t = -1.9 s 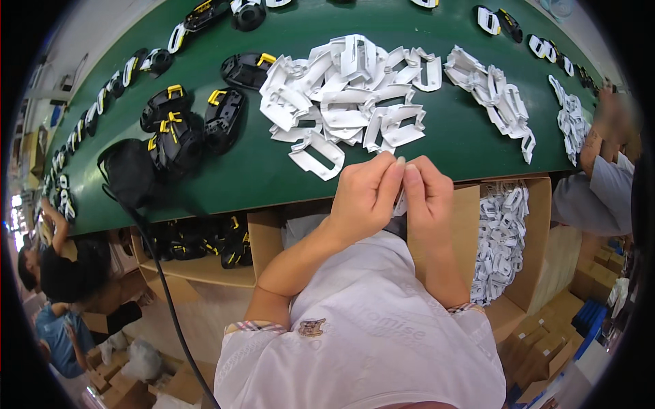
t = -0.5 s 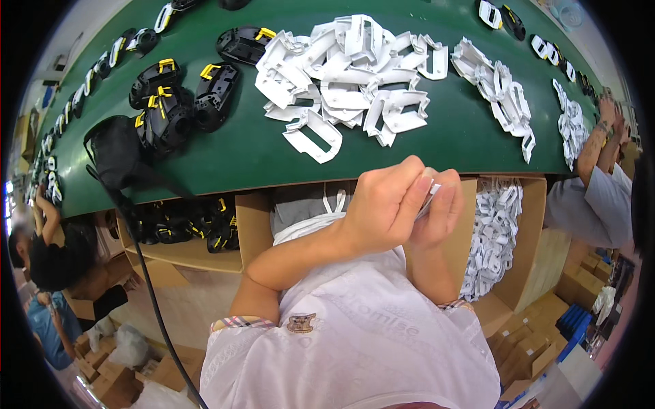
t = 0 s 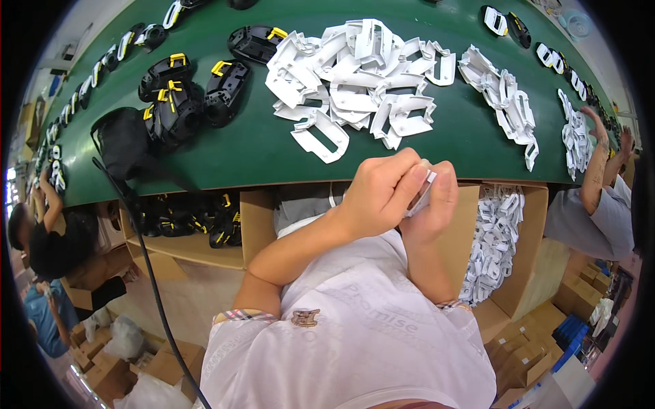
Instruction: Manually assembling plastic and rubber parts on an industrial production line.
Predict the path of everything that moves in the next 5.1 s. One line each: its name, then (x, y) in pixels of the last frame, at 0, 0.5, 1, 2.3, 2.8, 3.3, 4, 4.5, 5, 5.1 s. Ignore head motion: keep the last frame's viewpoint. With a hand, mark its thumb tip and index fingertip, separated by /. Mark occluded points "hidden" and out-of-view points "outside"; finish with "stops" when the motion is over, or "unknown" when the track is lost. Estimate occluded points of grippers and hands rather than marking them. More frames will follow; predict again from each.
white slotted plastic cover: (422, 192) (390, 205) (396, 208) (415, 173) hidden hidden hidden hidden hidden hidden
black housing with yellow clip: (256, 43) (256, 43) (250, 16) (376, 163) (392, 156) (404, 163) (410, 157) (405, 164) (412, 157) (414, 162)
left hand: (421, 172)/(419, 180) (254, 61)/(219, 30) (252, 44)/(243, 5) (396, 175)/(390, 148) (377, 158)/(388, 149) (392, 162)/(392, 160) (382, 138)/(375, 149) (381, 156)/(373, 159) (379, 140)/(373, 127) (380, 142)/(375, 128)
right hand: (445, 175)/(429, 191) (428, 169)/(421, 171) (429, 171)/(422, 177) (407, 174)/(410, 163) (396, 200)/(389, 196) (413, 183)/(421, 156) (400, 158)/(418, 139) (399, 174)/(422, 160) (412, 167)/(433, 137) (413, 170)/(435, 139)

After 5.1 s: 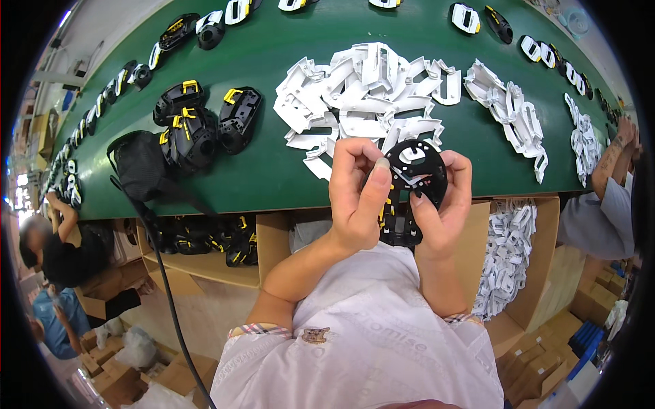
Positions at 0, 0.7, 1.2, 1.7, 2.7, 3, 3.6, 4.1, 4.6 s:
white slotted plastic cover: hidden (380, 129) outside outside stops
black housing with yellow clip: (410, 190) (385, 166) (338, 2) outside stops
white slotted plastic cover: (421, 139) (421, 139) (421, 139) (421, 139) (407, 183) (406, 218) (412, 211) (413, 211) (428, 212)
left hand: (385, 166)/(380, 153) (364, 144)/(374, 126) (340, 14)/(335, 4) (382, 115)/(378, 99) (395, 168)/(397, 170) (412, 191)/(401, 208) (405, 189)/(404, 205) (411, 180)/(403, 197) (420, 196)/(416, 207)
right hand: (418, 191)/(439, 159) (409, 210)/(410, 160) (434, 209)/(432, 178) (439, 166)/(456, 133) (417, 211)/(413, 199) (416, 194)/(413, 203) (437, 190)/(420, 205) (426, 212)/(420, 212) (445, 200)/(428, 211)

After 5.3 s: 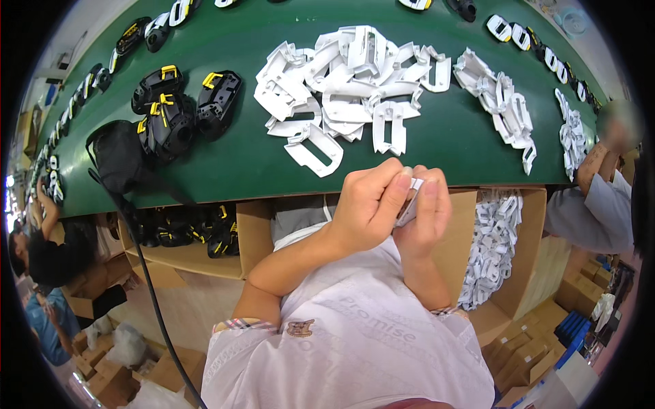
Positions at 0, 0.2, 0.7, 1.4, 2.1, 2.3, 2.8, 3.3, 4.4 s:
white slotted plastic cover: (409, 200) (388, 185) (477, 138) (457, 134) (486, 172) (440, 166) (413, 172) (416, 183) hidden
black housing with yellow clip: (463, 8) (463, 8) (463, 8) (457, 2) (423, 144) (409, 165) (386, 165) (392, 174) (415, 181)
left hand: (405, 180)/(399, 196) (385, 158)/(384, 166) (464, 52)/(450, 39) (464, 21)/outside (442, 202)/(420, 111) (425, 223)/(410, 120) (409, 171)/(398, 151) (407, 186)/(399, 157) (396, 175)/(397, 163)
right hand: (430, 185)/(417, 195) (405, 187)/(411, 168) (493, 145)/(484, 150) (476, 138)/(468, 149) (506, 207)/(503, 183) (453, 190)/(455, 179) (425, 188)/(445, 187) (421, 203)/(429, 173) (410, 182)/(424, 156)

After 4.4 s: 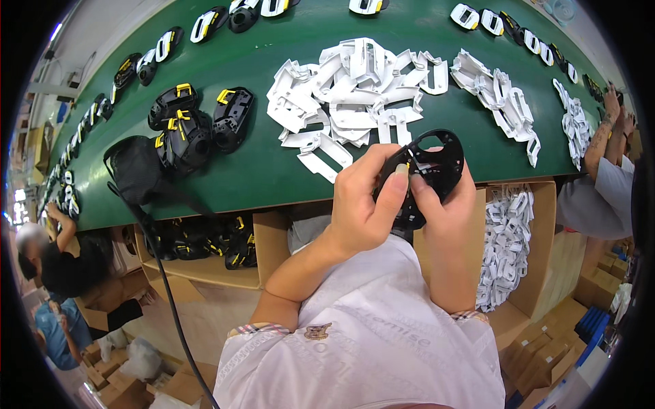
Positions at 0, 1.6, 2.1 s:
black housing with yellow clip: (422, 178) (358, 127) (352, 139)
left hand: (403, 172)/(403, 162) (312, 127)/(328, 105) (285, 134)/(303, 112)
right hand: (417, 179)/(428, 154) (434, 242)/(459, 194) (441, 258)/(451, 259)

